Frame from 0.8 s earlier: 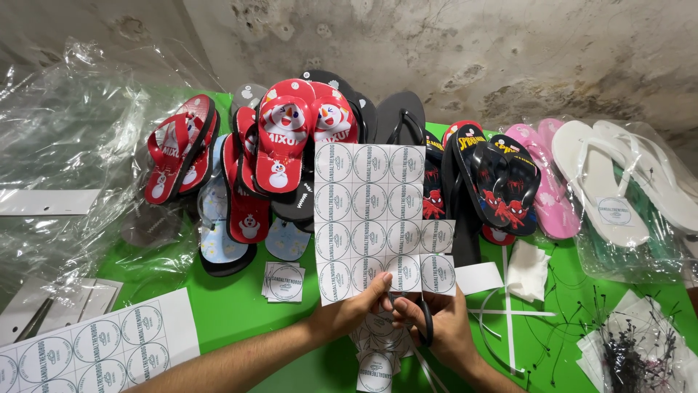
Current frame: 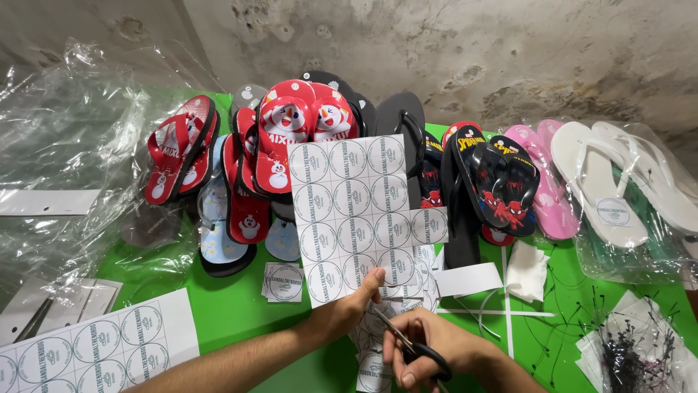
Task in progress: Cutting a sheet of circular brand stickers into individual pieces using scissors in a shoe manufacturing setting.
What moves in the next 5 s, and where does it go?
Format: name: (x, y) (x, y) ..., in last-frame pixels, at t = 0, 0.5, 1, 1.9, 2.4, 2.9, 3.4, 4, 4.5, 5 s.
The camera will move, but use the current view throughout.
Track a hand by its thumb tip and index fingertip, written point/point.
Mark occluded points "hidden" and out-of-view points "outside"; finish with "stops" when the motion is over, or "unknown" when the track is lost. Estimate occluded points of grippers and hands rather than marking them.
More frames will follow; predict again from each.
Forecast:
sheet of circular brand stickers: (352, 218) (336, 217) (355, 221) (372, 228) (375, 229) (376, 230) (374, 230) (374, 230) (374, 229) (379, 232)
black-handled scissors: (410, 345) (416, 320) (430, 300) (431, 308) stops
left hand: (380, 269)/(371, 303) (374, 267)/(363, 300) (383, 280)/(387, 280) (389, 288)/(393, 308) (390, 289)/(398, 305) (395, 289)/(408, 298) (393, 288)/(400, 298) (391, 287)/(393, 307) (393, 291)/(396, 285) (396, 296)/(400, 294)
right hand: (401, 380)/(385, 361) (406, 360)/(397, 318) (418, 322)/(405, 278) (410, 319)/(407, 273) (411, 316)/(409, 273) (408, 314)/(411, 280) (404, 311)/(408, 281) (403, 308)/(408, 279) (403, 310)/(410, 277) (407, 309)/(417, 283)

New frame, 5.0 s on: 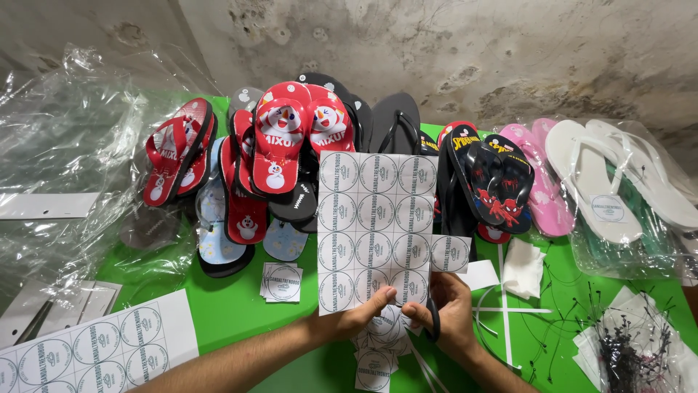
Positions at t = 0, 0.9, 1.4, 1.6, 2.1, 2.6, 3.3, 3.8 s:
left hand: (393, 294)/(397, 293) (393, 304)/(396, 289) (393, 308)/(395, 293) (392, 310)/(397, 298) (394, 298)/(395, 293) (394, 300)/(395, 295) (393, 302)/(397, 289) (396, 298)/(388, 314)
right hand: (403, 307)/(414, 281) (405, 303)/(411, 281) (402, 303)/(416, 293) (402, 302)/(418, 294) (402, 301)/(417, 294) (402, 300)/(422, 298) (403, 301)/(415, 290) (406, 300)/(417, 289)

